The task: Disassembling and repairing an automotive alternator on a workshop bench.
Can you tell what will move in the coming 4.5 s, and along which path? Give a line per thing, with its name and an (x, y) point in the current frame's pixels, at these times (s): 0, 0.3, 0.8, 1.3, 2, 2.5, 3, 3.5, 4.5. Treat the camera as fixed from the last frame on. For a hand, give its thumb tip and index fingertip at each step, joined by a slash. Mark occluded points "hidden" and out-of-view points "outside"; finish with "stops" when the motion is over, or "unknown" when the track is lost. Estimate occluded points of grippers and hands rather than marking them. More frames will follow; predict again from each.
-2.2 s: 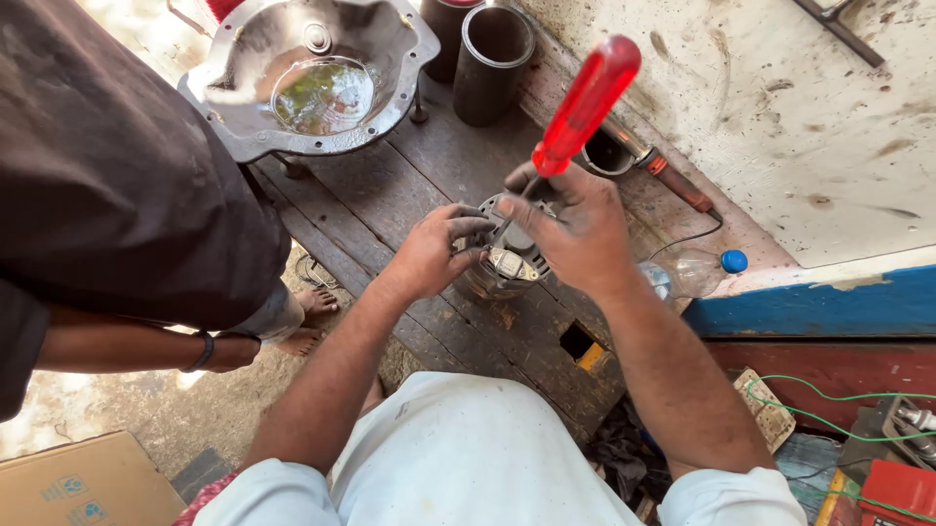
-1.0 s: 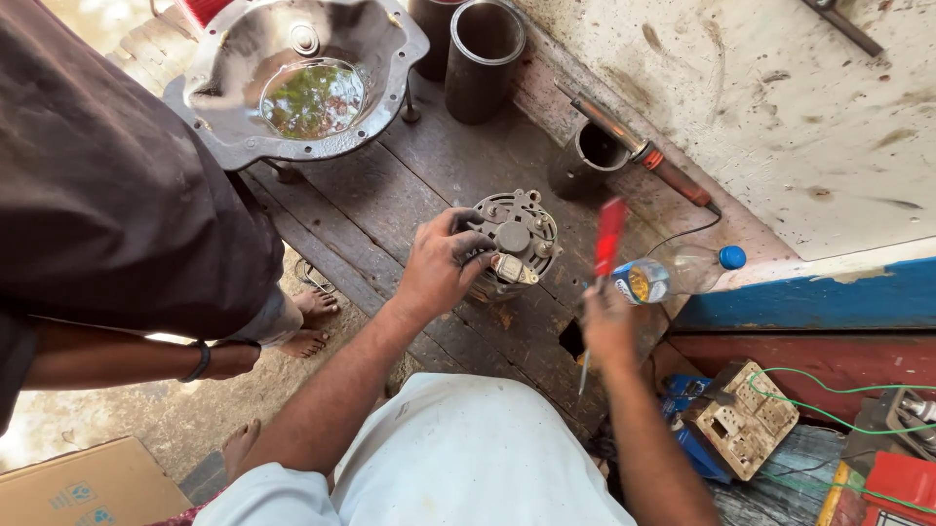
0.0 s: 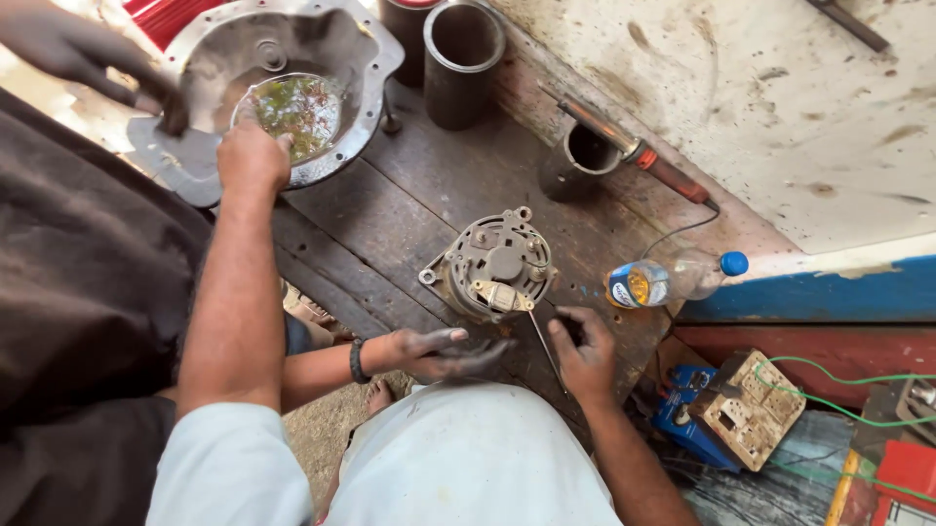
small cream brush holder regulator: (502, 295) (502, 295) (502, 295) (502, 310) (499, 314) (496, 319) (493, 333) (444, 349) (448, 344)
left hand: (289, 137)/(242, 106) (385, 205)/(371, 162) (452, 319)/(453, 295) (473, 327)/(466, 299) (471, 354)/(467, 325) (470, 339)/(470, 317) (463, 325)/(461, 310) (468, 363)/(444, 307) (459, 364)/(436, 317)
right hand: (552, 323)/(559, 310) (525, 334)/(534, 301) (530, 324)/(533, 308) (531, 314)/(532, 300) (520, 324)/(526, 304) (518, 324)/(522, 307) (510, 321)/(518, 310) (437, 327)/(461, 320) (493, 356)/(487, 332)

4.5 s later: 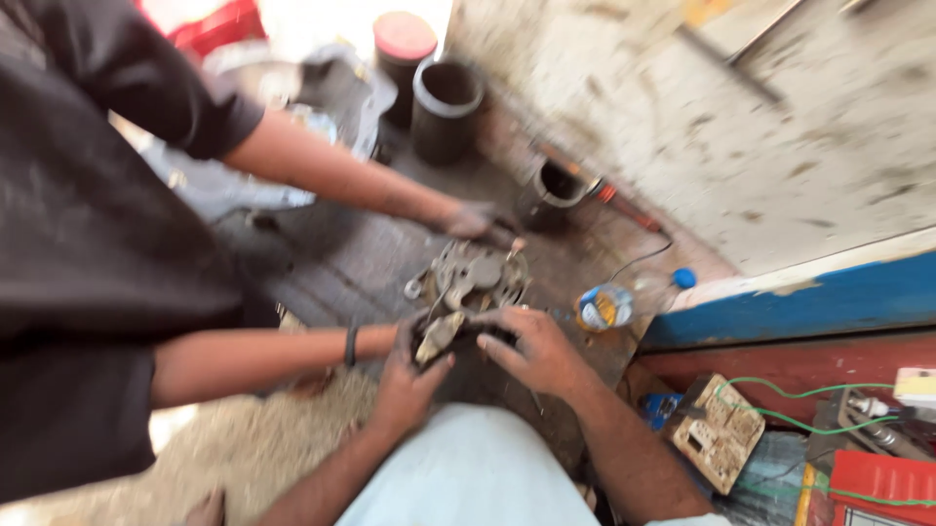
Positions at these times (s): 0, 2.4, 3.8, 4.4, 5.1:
small cream brush holder regulator: (439, 338) (300, 350) (300, 350) hidden hidden
T-handle socket wrench with dark grip: hidden (668, 152) (545, 166) (512, 147) (502, 160)
left hand: (449, 357)/(428, 313) (463, 284)/(439, 250) (456, 274)/(447, 254) (454, 271)/(426, 236) (457, 269)/(435, 238)
right hand: (482, 342)/(477, 320) (740, 104)/(764, 113) (551, 117)/(598, 112) (502, 94)/(560, 66) (484, 74)/(536, 91)

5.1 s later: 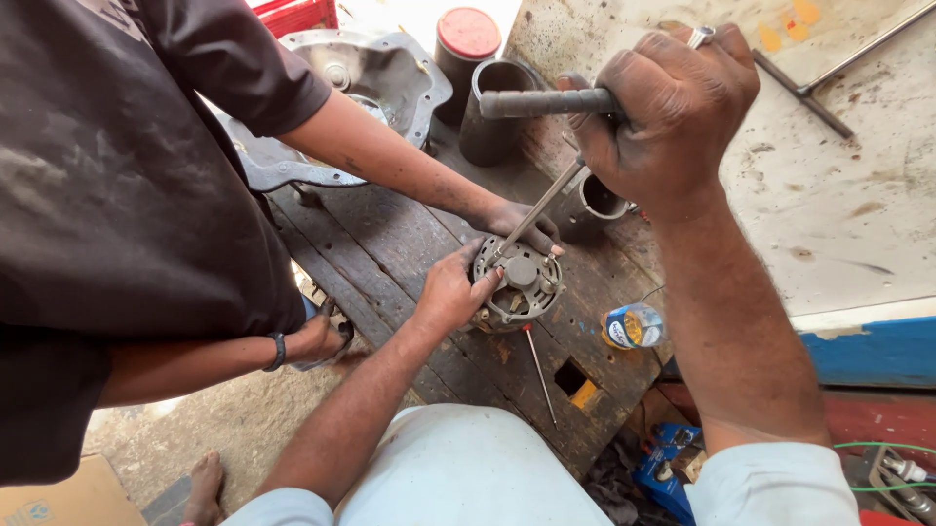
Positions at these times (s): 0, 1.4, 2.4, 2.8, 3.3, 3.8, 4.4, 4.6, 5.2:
T-handle socket wrench with dark grip: (573, 167) (603, 191) (575, 187) (581, 186) (579, 183) (577, 192) (572, 190) (579, 189) (601, 193)
left hand: (498, 271)/(480, 238) (543, 263)/(526, 239) (553, 254)/(534, 210) (553, 239)/(543, 198) (554, 237)/(556, 193) (547, 235)/(546, 218) (550, 219)/(544, 203) (531, 258)/(538, 204) (494, 265)/(493, 252)
right hand: (571, 81)/(620, 104) (573, 163)/(586, 132) (542, 161)/(544, 156) (548, 149)/(576, 99) (546, 151)/(544, 144) (538, 152)/(542, 139) (540, 153)/(534, 149) (553, 146)/(538, 142) (588, 144)/(567, 131)

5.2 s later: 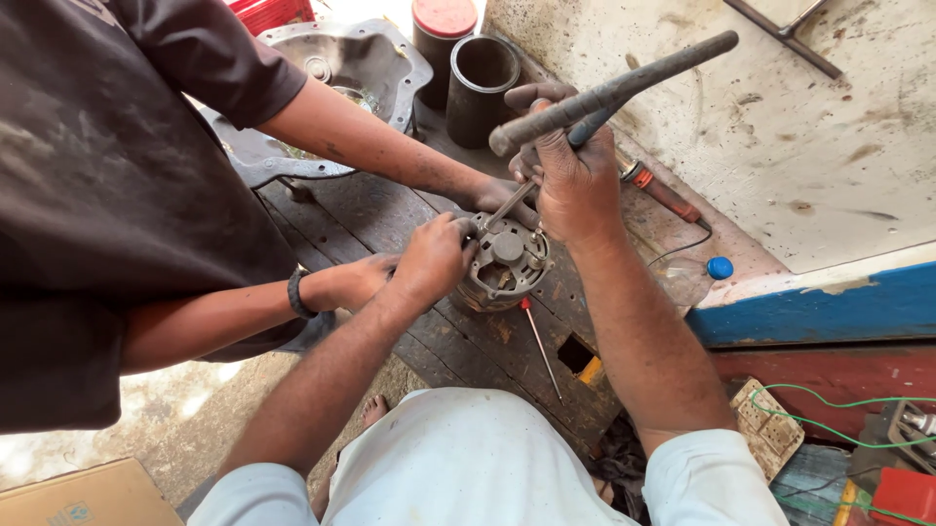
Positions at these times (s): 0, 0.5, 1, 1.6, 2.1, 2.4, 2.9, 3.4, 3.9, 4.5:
T-handle socket wrench with dark grip: (556, 158) (582, 158) (616, 153) (467, 21) (438, 72) (504, 82) (580, 189) (591, 280) (579, 247) (579, 247)
left hand: (476, 246)/(474, 233) (477, 246)/(475, 232) (476, 250)/(477, 237) (476, 252)/(475, 244) (481, 252)/(476, 245) (471, 252)/(471, 241) (472, 253)/(472, 243) (472, 248)/(473, 238) (455, 256)/(453, 249) (564, 305)/(563, 298)
right hand: (537, 107)/(519, 97) (579, 102)/(552, 96) (647, 82)/(614, 80) outside/(454, 13) (433, 53)/(430, 80) (521, 62)/(500, 77) (621, 189)/(598, 192) (558, 242)/(536, 236) (577, 276)/(564, 280) (568, 379)/(561, 333)

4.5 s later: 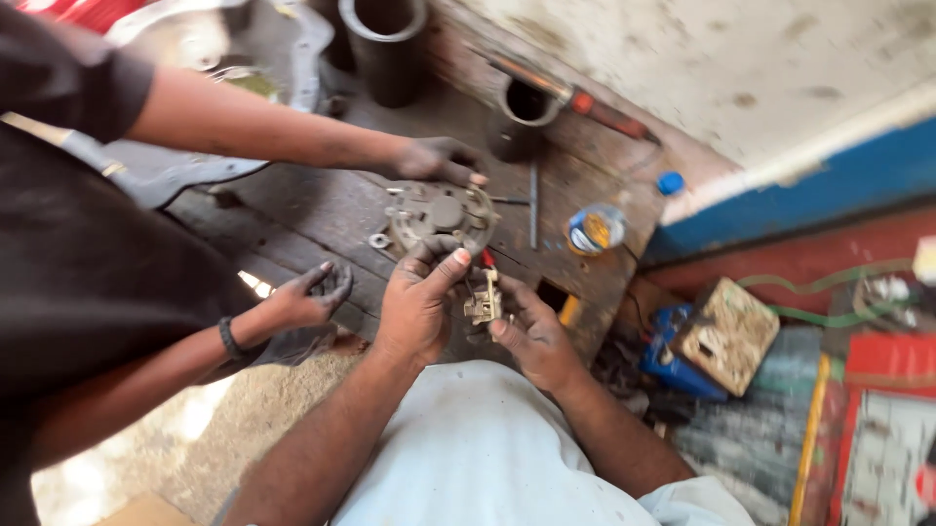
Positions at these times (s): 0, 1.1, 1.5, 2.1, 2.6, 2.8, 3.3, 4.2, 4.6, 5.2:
grey metal alternator: (440, 222) (440, 222) (440, 222) (440, 222) (440, 222) (440, 222) (440, 222) (447, 184) (447, 191) (455, 195)
small cream brush holder regulator: (486, 300) (757, 377) outside outside outside hidden hidden hidden hidden hidden
left hand: (464, 255)/(465, 246) (635, 343)/(661, 299) (610, 350)/(625, 328) (591, 347)/(600, 326) (592, 345)/(603, 326) (603, 345)/(612, 327) (527, 332)/(522, 315) (443, 256)/(388, 191) (438, 256)/(387, 184) (435, 258)/(391, 180)
right hand: (496, 326)/(486, 279) (776, 405)/(775, 401) outside outside outside outside (616, 330)/(617, 303) (536, 263)/(540, 241) (497, 200)/(485, 175) (531, 152)/(530, 138)

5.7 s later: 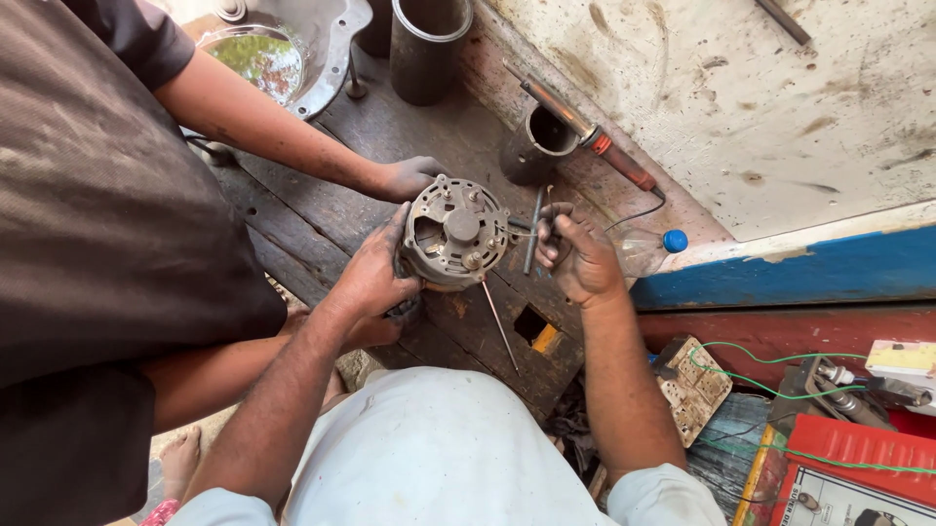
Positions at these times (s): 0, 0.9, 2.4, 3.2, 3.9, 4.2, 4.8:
grey metal alternator: (455, 232) (454, 235) (462, 203) (456, 233) (459, 242) (458, 243) (453, 223)
left hand: (416, 283)/(400, 199) (414, 283)/(401, 200) (452, 267)/(397, 182) (427, 286)/(400, 205) (430, 304)/(415, 187) (429, 303)/(416, 187) (434, 287)/(420, 183)
right hand: (555, 223)/(550, 214) (579, 208)/(568, 208) (508, 225)/(506, 215) (527, 219)/(511, 210) (523, 238)/(510, 226) (518, 240)/(508, 228) (528, 216)/(516, 219)

